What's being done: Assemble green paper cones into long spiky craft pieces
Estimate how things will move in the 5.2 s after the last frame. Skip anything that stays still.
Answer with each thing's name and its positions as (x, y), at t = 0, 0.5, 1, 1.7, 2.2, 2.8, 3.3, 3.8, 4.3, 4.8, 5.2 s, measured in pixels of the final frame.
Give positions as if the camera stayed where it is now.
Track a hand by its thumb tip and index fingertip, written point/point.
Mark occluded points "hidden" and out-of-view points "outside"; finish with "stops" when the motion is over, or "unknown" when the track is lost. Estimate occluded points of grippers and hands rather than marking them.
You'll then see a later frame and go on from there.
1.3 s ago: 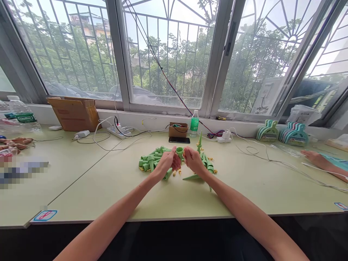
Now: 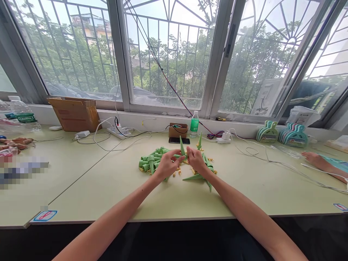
green paper cone piece: (183, 150) (182, 154) (181, 153) (181, 156) (180, 154) (179, 153) (178, 154) (178, 153) stops
left hand: (185, 157)/(185, 153) (181, 158)/(186, 153) (181, 155)/(183, 148) (184, 154)/(181, 150) (184, 155)/(182, 148) (183, 156)/(182, 149) (182, 158)/(183, 150) (182, 156)/(182, 150) (180, 155)/(181, 149) stops
right hand: (187, 147)/(189, 158) (186, 148)/(188, 159) (185, 148)/(185, 158) (184, 150)/(185, 159) (184, 150)/(185, 160) (184, 149)/(186, 160) (182, 151)/(185, 160) stops

